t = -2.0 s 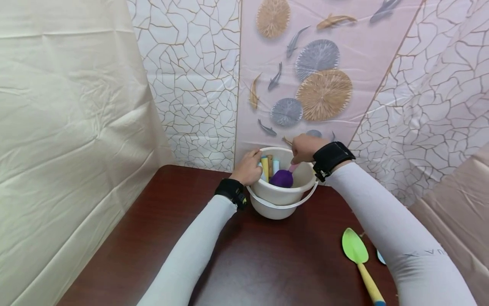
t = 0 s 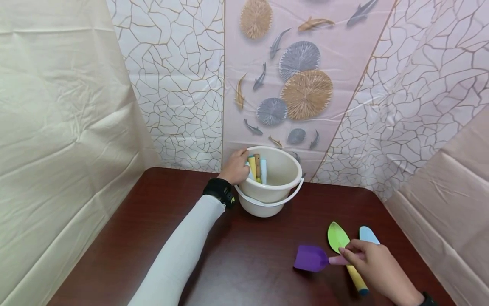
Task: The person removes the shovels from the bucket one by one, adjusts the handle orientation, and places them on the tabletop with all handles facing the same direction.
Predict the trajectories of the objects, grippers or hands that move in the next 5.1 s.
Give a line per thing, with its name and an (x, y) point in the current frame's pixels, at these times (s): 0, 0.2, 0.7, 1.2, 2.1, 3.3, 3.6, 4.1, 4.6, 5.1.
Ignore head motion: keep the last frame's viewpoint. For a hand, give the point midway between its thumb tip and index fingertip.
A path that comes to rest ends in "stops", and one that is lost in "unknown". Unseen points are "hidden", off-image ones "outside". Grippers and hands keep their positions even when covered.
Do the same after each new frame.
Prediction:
purple shovel with pink handle: (325, 260) (327, 264) (320, 271) (313, 256) (310, 250) stops
right hand: (344, 251) (348, 258) (349, 281) (328, 272) (321, 272) (307, 199) (290, 170) (274, 156) (265, 156) (264, 159)

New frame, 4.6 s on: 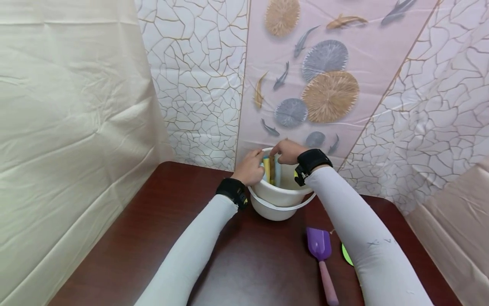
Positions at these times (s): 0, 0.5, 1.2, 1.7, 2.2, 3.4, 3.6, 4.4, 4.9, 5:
yellow shovel with wooden handle: (272, 173) (272, 173) (272, 173) (277, 178) hidden (287, 162) (289, 161) (315, 177) (307, 237) (306, 246)
right hand: (281, 158) (279, 161) (282, 161) (282, 173) (282, 173) (301, 154) (306, 154) (337, 180) (328, 240) (324, 250)

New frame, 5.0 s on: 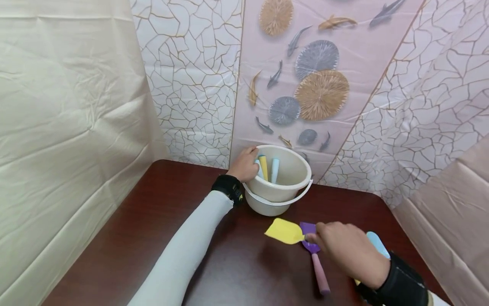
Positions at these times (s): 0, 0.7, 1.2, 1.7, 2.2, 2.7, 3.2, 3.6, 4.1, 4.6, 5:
yellow shovel with wooden handle: (301, 236) (295, 269) (282, 264) (274, 250) (272, 241) (269, 241) (270, 241) (270, 241) (270, 248) stops
right hand: (317, 242) (311, 272) (294, 277) (279, 266) (271, 257) (267, 260) (268, 258) (269, 258) (285, 224) (310, 159) (310, 153)

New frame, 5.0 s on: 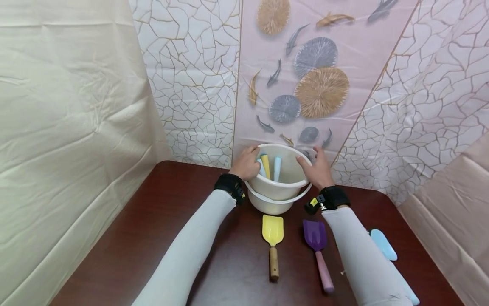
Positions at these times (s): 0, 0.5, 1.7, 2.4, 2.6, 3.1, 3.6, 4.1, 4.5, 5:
left hand: (263, 154) (264, 154) (284, 156) (297, 165) (295, 168) (291, 173) (283, 176) (285, 174) stops

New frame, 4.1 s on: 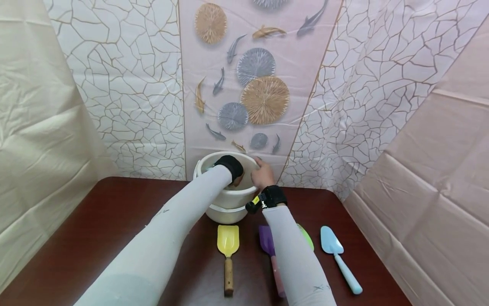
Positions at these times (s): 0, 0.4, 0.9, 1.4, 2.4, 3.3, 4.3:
light blue trowel: hidden hidden (232, 183) (235, 177) (220, 157) (184, 224) (182, 252)
left hand: (238, 181) (239, 177) (240, 177) (240, 164) (223, 150) (186, 213) (186, 252)

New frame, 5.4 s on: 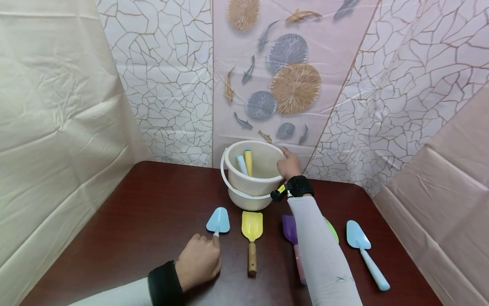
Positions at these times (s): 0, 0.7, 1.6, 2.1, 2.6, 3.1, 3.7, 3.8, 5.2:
left hand: (224, 245) (222, 255) (241, 223) (256, 194) (273, 171) (286, 157) (270, 162) (268, 163) unknown

